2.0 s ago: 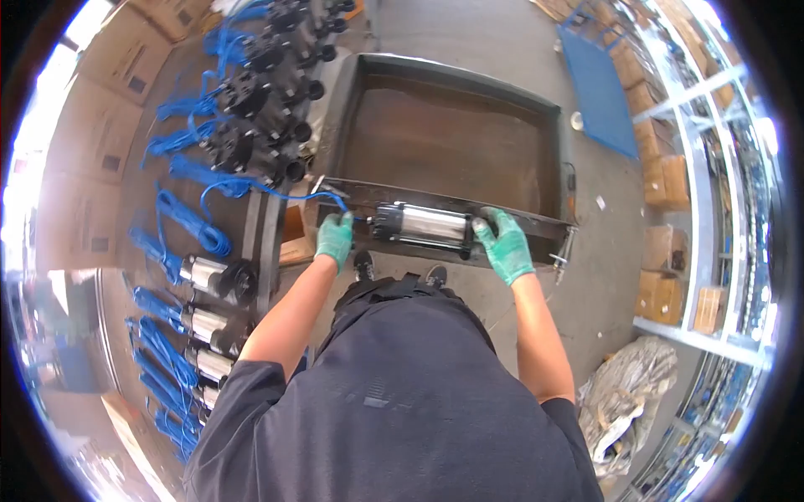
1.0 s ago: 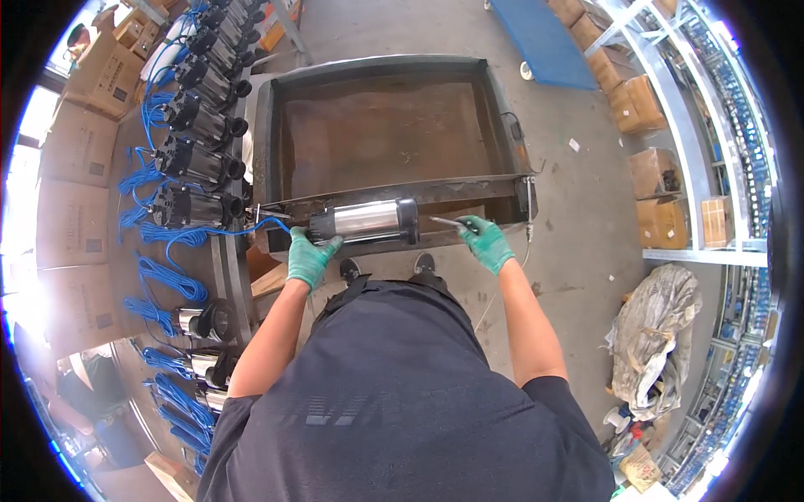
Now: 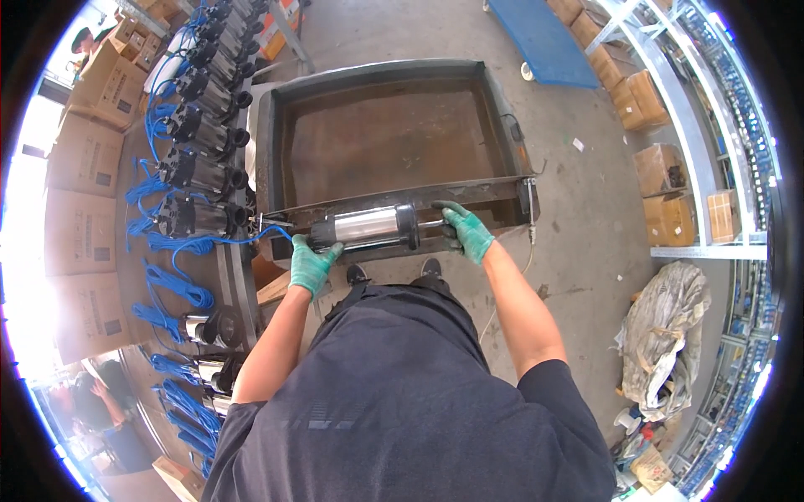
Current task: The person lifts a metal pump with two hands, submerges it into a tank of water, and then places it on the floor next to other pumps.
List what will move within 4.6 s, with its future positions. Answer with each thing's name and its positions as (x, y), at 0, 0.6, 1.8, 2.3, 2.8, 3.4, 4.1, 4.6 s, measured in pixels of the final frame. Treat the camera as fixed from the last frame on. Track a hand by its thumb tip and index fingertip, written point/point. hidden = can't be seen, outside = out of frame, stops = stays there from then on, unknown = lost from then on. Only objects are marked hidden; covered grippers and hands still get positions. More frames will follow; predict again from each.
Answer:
metal air inflator nozzle with hose: (531, 202) (531, 202) (531, 202) (531, 202) (531, 202) (531, 202) (530, 197) (475, 232)
right hand: (447, 205)/(435, 209) (439, 207)/(441, 214) (435, 231)/(439, 219) (442, 237)/(439, 207) (437, 213)/(437, 225) (433, 211)/(428, 221) (518, 197)/(535, 195) (464, 208)/(460, 211)

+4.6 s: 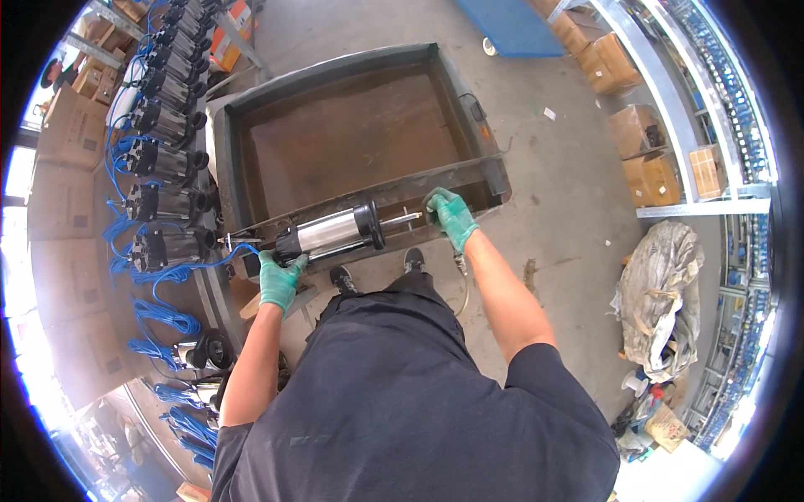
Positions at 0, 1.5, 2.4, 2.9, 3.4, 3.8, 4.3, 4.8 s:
metal tube fitting with valve tip: (244, 240) hidden (252, 239) (249, 244) (268, 254) (281, 253) stops
metal air inflator nozzle with hose: (441, 223) (502, 178) (502, 185) stops
left hand: (305, 256)/(282, 248) (312, 258)/(278, 249) (238, 229)/(234, 236) (245, 235)/(243, 238) (253, 253)/(257, 253) (265, 251)/(272, 259) (272, 257)/(269, 237) (279, 261)/(276, 241)
right hand: (430, 199)/(426, 203) (492, 163)/(499, 160) (357, 196)/(359, 188) (360, 194)/(361, 187) stops

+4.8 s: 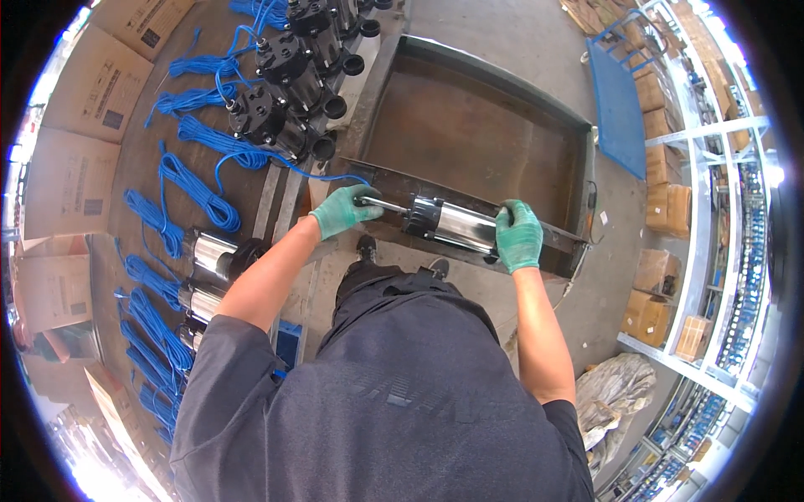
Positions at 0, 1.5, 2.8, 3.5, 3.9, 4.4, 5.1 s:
steel and black pump with blue cable: (462, 225) (464, 226) (458, 223) (454, 219) (492, 236) stops
left hand: (378, 212)/(380, 190) (365, 202)/(364, 185) (364, 203)/(361, 197) (358, 192)/(365, 174) (436, 223)/(440, 210) (593, 328)/(612, 313) (688, 335)/(709, 323)
right hand: (505, 209)/(507, 204) (505, 209)/(506, 205) (499, 209)/(501, 205) (494, 206)/(497, 203) (691, 345)/(698, 304) (708, 436)/(731, 406) unknown

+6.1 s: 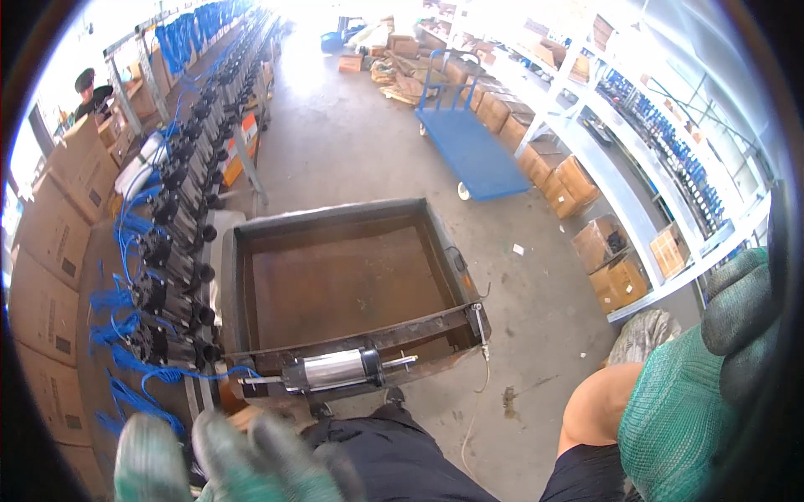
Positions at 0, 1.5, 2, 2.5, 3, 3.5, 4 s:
metal air inflator nozzle with hose: (481, 326) (292, 366) (246, 395) (247, 393) (247, 397) (238, 387) (459, 333)
left hand: (312, 440)/(321, 418) (264, 349)/(269, 339) (236, 364)/(245, 374) (248, 363)/(255, 372) (252, 364)/(259, 370) (229, 354)/(237, 364) (299, 356)/(299, 347)
right hand: (648, 471)/(638, 439) (328, 394)/(318, 373) (364, 335)/(366, 329) (367, 333)/(367, 330) (365, 335)/(365, 332) (354, 351)/(354, 341) (461, 357)/(463, 350)

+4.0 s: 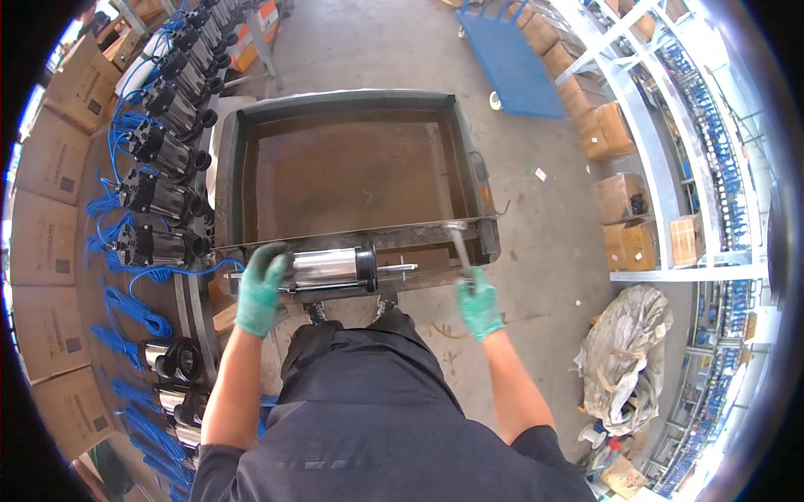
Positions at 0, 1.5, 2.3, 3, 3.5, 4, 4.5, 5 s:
steel and black pump with blue cable: (325, 267) (384, 209) (343, 195) stops
metal air inflator nozzle with hose: (461, 252) (517, 254) stops
left hand: (281, 257)/(283, 247) (225, 301)/(215, 302) (276, 223)/(269, 236) (271, 222)/(265, 236) stops
right hand: (457, 281)/(462, 273) (443, 198)/(438, 193) (373, 186)/(373, 172) (448, 197)/(451, 197) stops

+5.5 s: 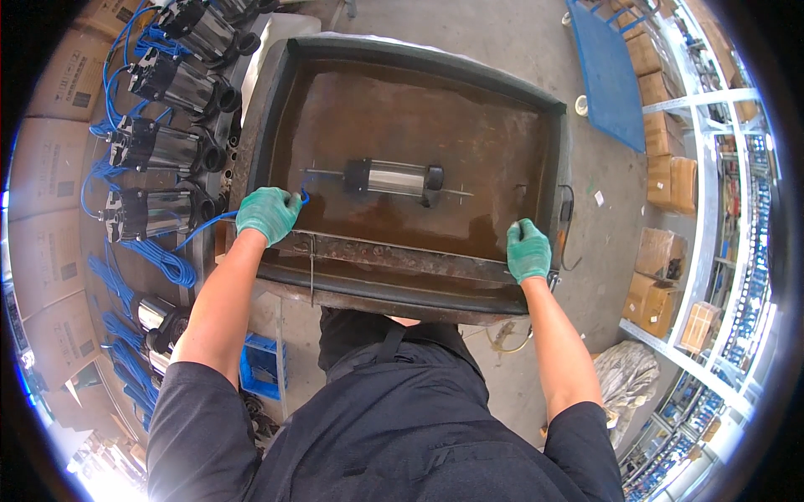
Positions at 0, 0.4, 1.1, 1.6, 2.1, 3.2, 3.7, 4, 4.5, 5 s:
right hand: (517, 222)/(520, 228) (517, 223)/(520, 228) (518, 223)/(521, 228) (646, 221)/(656, 211) unknown

